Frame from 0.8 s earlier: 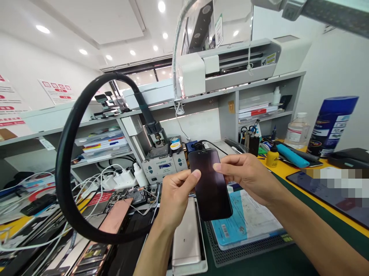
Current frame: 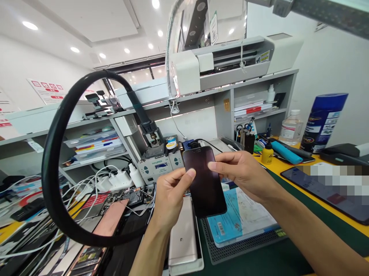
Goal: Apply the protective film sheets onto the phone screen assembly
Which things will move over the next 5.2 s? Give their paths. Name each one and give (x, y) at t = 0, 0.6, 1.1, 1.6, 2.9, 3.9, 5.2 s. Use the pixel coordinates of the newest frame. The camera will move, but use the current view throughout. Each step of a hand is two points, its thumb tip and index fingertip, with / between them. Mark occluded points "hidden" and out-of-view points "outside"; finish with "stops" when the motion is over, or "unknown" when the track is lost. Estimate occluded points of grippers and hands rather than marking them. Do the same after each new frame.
black phone screen with dark film sheets: (205, 182) (204, 180) (204, 180) (203, 177) (205, 173) (193, 159) (206, 183)
left hand: (194, 171)/(196, 185) (196, 171)/(200, 176) (195, 170)/(196, 186) (189, 165)/(191, 182) (186, 164)/(188, 178) (196, 168)/(202, 173) (199, 169)/(205, 166)
right hand: (208, 168)/(214, 173) (208, 168)/(211, 170) (208, 168)/(213, 172) (209, 161)/(210, 162) (214, 153)/(212, 156) (200, 168)/(195, 160) (205, 160)/(204, 159)

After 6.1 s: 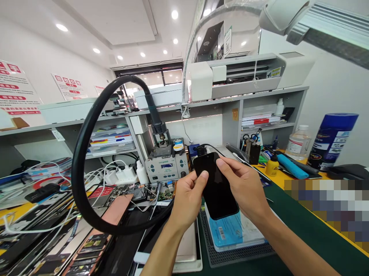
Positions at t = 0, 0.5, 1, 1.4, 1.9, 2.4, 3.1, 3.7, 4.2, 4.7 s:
black phone screen with dark film sheets: (215, 186) (216, 186) (215, 186) (215, 187) (214, 189) (203, 183) (206, 174) (184, 168) (171, 165) (174, 167)
black UV flashlight: hidden hidden hidden hidden hidden hidden hidden (203, 160) (203, 159) (209, 164)
left hand: (209, 172)/(211, 185) (208, 172)/(208, 187) (207, 174)/(211, 187) (207, 175)/(211, 188) (206, 176)/(206, 190) (196, 168)/(197, 177) (205, 181)/(205, 171) (188, 170)/(188, 167) (172, 163)/(174, 161) (176, 166)/(178, 163)
right hand: (217, 159)/(214, 156) (216, 160)/(213, 156) (217, 159)/(214, 156) (216, 161)/(214, 160) (215, 164)/(213, 165) (208, 189)/(211, 191) (209, 179)/(214, 184) (210, 171)/(209, 173) (201, 164)/(204, 161) (202, 167)/(204, 164)

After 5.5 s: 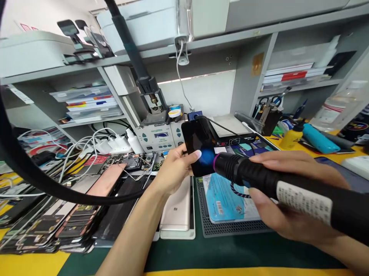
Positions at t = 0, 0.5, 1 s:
black UV flashlight: (288, 190) (273, 184) (260, 179)

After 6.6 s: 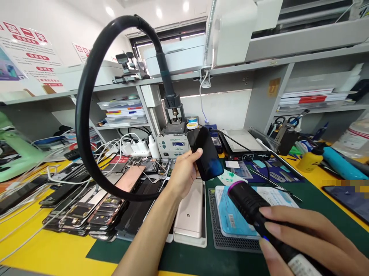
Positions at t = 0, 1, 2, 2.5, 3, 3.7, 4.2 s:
black phone screen with dark film sheets: (205, 153) (219, 164) (199, 153) (187, 146) (184, 145) (204, 156) (176, 141)
black UV flashlight: (270, 230) (308, 191) (287, 179) (237, 153) hidden hidden (219, 141)
left hand: (206, 149)/(206, 152) (212, 152)/(214, 158) (195, 144)/(197, 149) (179, 138)/(182, 135) (174, 137)/(179, 133) (202, 145)/(200, 157) (173, 137)/(172, 136)
right hand: (267, 228)/(268, 221) (276, 183)/(276, 186) (267, 181)/(274, 178) (227, 156)/(237, 152) unknown

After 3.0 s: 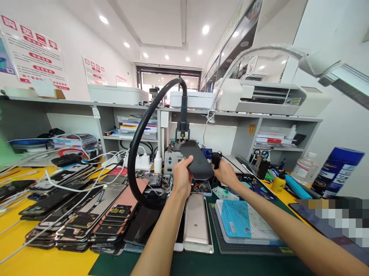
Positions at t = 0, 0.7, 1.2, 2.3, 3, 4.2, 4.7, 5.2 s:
black phone screen with dark film sheets: (197, 161) (217, 168) (193, 157) (219, 171) (226, 179) (233, 179) (231, 180) (231, 178)
left hand: (191, 153)/(192, 151) (217, 160)/(214, 169) (190, 153)/(190, 152) (218, 165)/(213, 177) (226, 173)/(216, 188) (233, 185)/(235, 171) unknown

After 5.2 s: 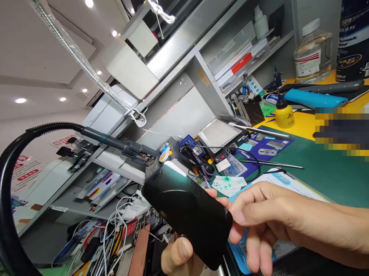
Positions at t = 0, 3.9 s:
black phone screen with dark film sheets: (188, 213) (185, 198)
right hand: (229, 217)/(239, 245) (266, 254)/(220, 221)

